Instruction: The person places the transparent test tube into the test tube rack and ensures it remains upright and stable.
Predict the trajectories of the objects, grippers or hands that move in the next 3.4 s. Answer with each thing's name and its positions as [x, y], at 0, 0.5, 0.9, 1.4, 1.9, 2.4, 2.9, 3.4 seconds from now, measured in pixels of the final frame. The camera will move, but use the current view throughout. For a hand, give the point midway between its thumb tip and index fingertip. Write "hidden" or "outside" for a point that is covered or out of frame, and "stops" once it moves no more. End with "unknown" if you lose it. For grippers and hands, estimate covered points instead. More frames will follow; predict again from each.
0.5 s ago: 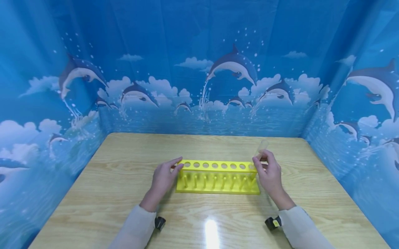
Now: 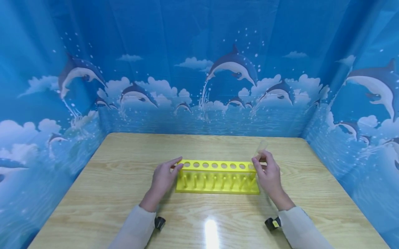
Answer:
transparent test tube: [258, 156] [255, 164] stops

